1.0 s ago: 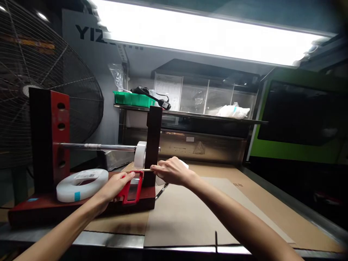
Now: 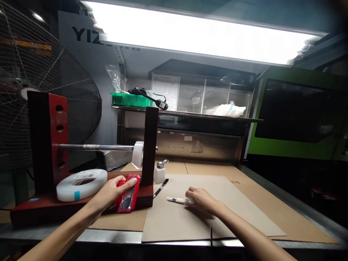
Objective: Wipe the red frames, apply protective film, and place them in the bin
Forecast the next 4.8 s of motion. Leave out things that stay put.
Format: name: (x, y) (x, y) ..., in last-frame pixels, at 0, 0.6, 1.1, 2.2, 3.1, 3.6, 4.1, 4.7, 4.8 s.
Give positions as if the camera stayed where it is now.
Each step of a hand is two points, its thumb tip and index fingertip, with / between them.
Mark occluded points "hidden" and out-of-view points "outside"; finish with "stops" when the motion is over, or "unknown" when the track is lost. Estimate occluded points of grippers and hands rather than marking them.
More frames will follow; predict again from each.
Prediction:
red plastic frame: (128, 194) (137, 205) (128, 191) (124, 183) (134, 184) stops
white wiping cloth: (190, 200) (171, 195) (156, 197) (153, 189) (158, 214) (158, 215) (159, 203) (156, 209) (159, 212)
left hand: (137, 177)/(124, 188) (138, 189)/(132, 202) (120, 175)/(119, 178) (116, 172)/(118, 174) (135, 172)/(129, 175) (137, 175)/(129, 175) (137, 175)/(128, 175) (131, 170)/(127, 176) (128, 170)/(126, 176)
right hand: (187, 202)/(188, 201) (146, 187)/(148, 192) (133, 199)/(136, 198) (137, 168)/(140, 171) (136, 195)/(141, 199) (135, 197)/(139, 201) (143, 189)/(141, 189) (136, 205)/(130, 202) (136, 205)/(130, 203)

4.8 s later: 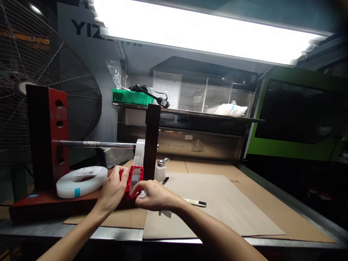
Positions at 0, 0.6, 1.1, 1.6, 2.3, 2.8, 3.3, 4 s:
red plastic frame: (135, 181) (135, 181) (134, 182) (133, 181) (131, 184) (131, 185) (130, 186) (130, 203)
cream-handled craft knife: (192, 202) (192, 202) (192, 202) (185, 200) (170, 175) (152, 167) (149, 167) (186, 201)
white wiping cloth: (161, 210) (160, 209) (171, 203) (190, 197) (176, 182) (169, 170) (173, 163) (189, 200)
left hand: (129, 167)/(127, 174) (129, 167)/(128, 173) (127, 168)/(127, 173) (138, 170)/(129, 173) (137, 168)/(127, 176) (136, 170)/(126, 177) (136, 171)/(126, 178) (131, 178)/(128, 191)
right hand: (137, 203)/(131, 200) (137, 200)/(130, 195) (153, 186)/(148, 187) (185, 204)/(187, 200) (169, 179)/(170, 178) (153, 170)/(152, 169) (153, 170)/(150, 171) (183, 195)/(177, 192)

